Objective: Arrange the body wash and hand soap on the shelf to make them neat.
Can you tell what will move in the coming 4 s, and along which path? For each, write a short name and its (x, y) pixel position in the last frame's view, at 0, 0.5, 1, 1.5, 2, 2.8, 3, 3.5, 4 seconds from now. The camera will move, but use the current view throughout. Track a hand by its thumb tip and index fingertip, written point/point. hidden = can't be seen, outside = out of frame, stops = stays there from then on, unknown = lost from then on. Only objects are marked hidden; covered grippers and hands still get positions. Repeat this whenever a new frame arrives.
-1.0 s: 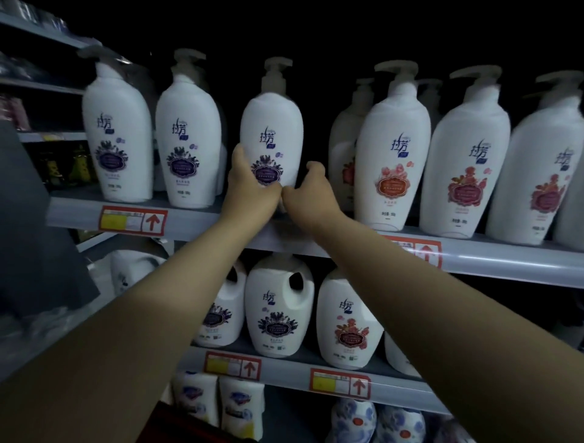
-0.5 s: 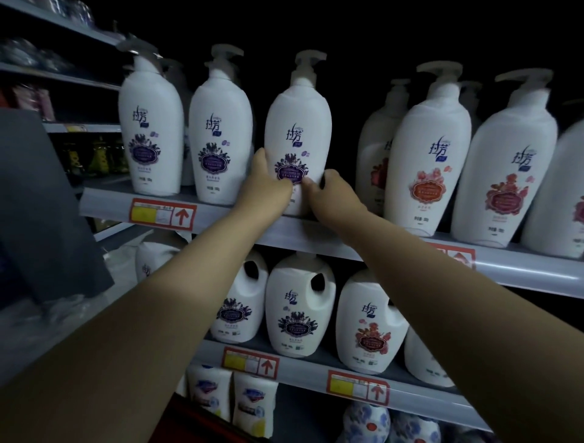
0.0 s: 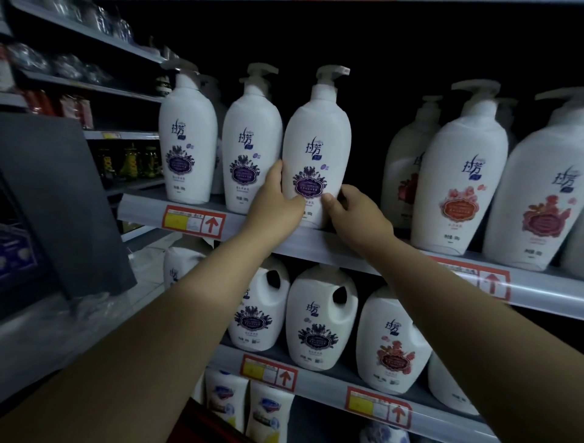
left hand: (305, 200)/(290, 159) (285, 210)/(287, 173) (249, 178)/(248, 150) (240, 194)/(240, 171) (234, 200)/(241, 168) (227, 187)/(234, 166) (203, 179)/(206, 154) (188, 177)/(177, 148) (181, 182)/(188, 146)
right hand: (323, 189)/(327, 192) (317, 199)/(328, 209) (263, 196)/(266, 197) (243, 200)/(261, 186) (239, 205)/(256, 189) (215, 194)/(213, 177) (196, 198)/(202, 184) (180, 186)/(208, 172) (182, 190)/(212, 175)

